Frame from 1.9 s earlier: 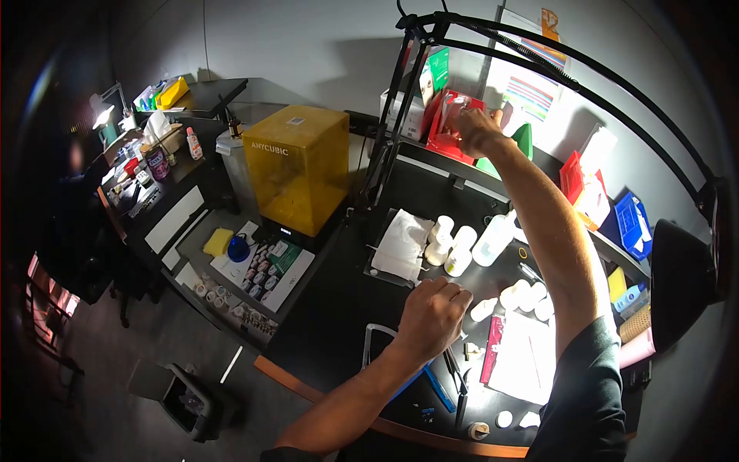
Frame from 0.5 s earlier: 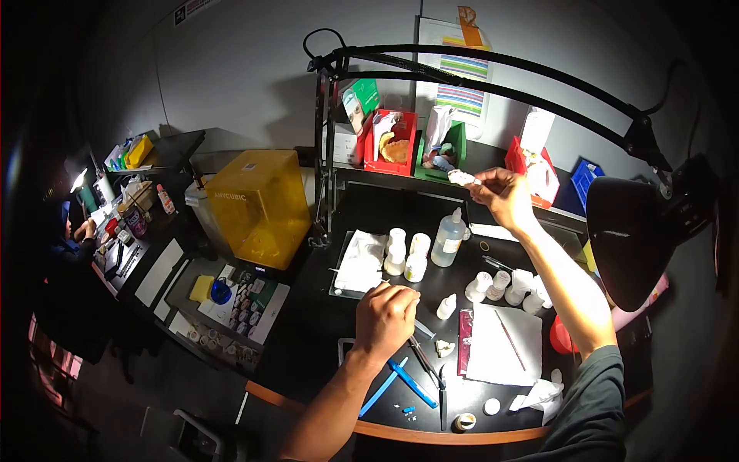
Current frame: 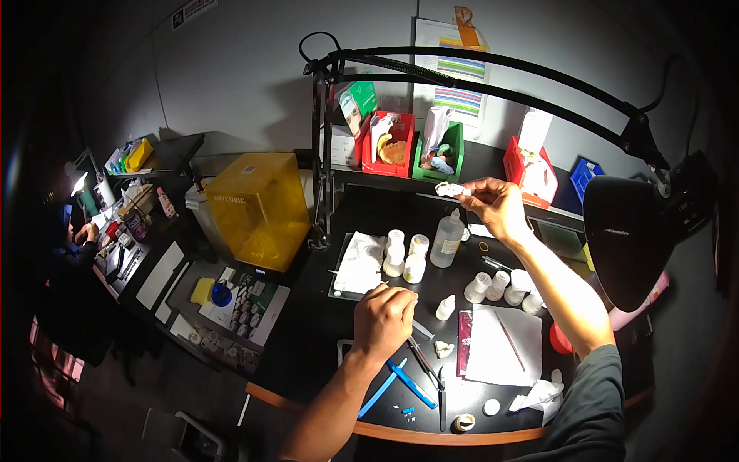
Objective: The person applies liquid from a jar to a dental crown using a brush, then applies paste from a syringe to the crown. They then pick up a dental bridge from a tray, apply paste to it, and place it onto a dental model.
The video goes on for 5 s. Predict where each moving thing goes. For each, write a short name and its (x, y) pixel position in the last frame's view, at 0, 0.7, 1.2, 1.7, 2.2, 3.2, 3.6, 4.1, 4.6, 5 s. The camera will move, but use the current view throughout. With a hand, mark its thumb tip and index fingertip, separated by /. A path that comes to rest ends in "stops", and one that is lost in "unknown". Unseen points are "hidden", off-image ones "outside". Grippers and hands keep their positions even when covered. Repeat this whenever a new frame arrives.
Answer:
white dental impression piece: (450, 189) (443, 189) (442, 194) (445, 204) (444, 201) (434, 151) hidden hidden hidden hidden
small blue-grey dental impression tray: (441, 165) (441, 165) (441, 165) (441, 165) (441, 165) (441, 165) (441, 165) (441, 165) (435, 166) (408, 131)
right hand: (463, 198)/(464, 192) (460, 201)/(456, 195) (459, 205)/(456, 199) (459, 214)/(460, 208) (457, 208)/(459, 204) (439, 149)/(446, 144) (392, 153)/(399, 144) (444, 139)/(448, 140) (445, 166)/(447, 162) (417, 132)/(422, 127)

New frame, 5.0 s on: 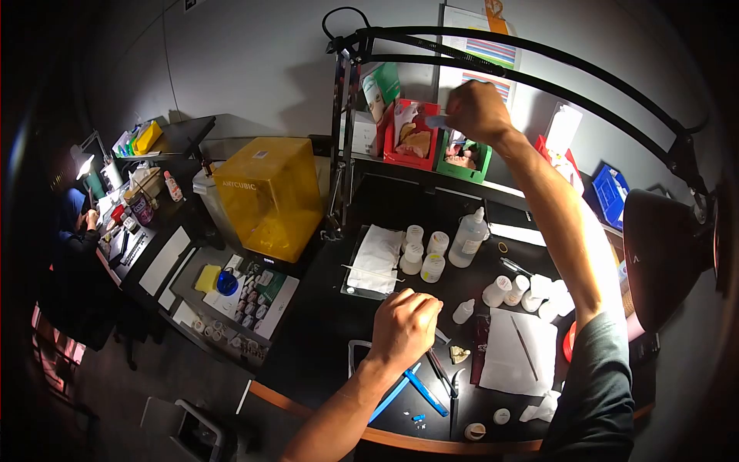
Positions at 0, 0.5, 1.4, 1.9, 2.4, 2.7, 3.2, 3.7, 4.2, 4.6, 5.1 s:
small blue-grey dental impression tray: (436, 121) (405, 136) hidden hidden hidden hidden hidden hidden hidden hidden hidden
small pale dental model with teeth: hidden hidden hidden hidden (471, 159) (472, 151) (495, 309) (505, 357) stops
left hand: (435, 308)/(437, 307) (434, 312)/(436, 309) (430, 300)/(431, 297) (430, 300)/(431, 296) (431, 301)/(431, 297) (430, 299)/(430, 297) (456, 315)/(456, 307) (492, 361)/(499, 336) (494, 360)/(502, 352) (494, 358)/(502, 352) (494, 359)/(497, 348)
right hand: (446, 123)/(451, 119) (413, 132)/(412, 122) (464, 163)/(480, 157) (465, 162)/(482, 150) (474, 148)/(486, 146) (480, 145)/(493, 145) (517, 309)/(520, 310) (517, 359)/(519, 360) (514, 360)/(518, 362) (514, 358)/(518, 359) (512, 366)/(519, 364)

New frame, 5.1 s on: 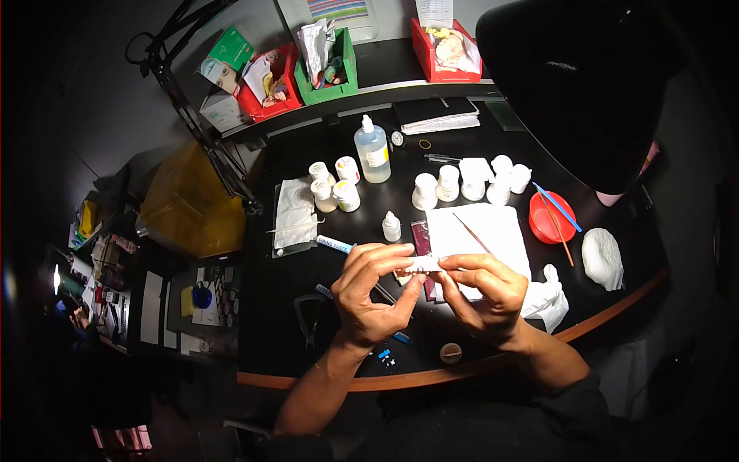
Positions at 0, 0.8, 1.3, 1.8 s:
small pale dental model with teeth: (421, 266) (428, 268) (424, 285) (423, 278)
left hand: (419, 274)/(410, 263) (421, 280)/(422, 268) (428, 288)/(427, 269) (424, 283)/(421, 266)

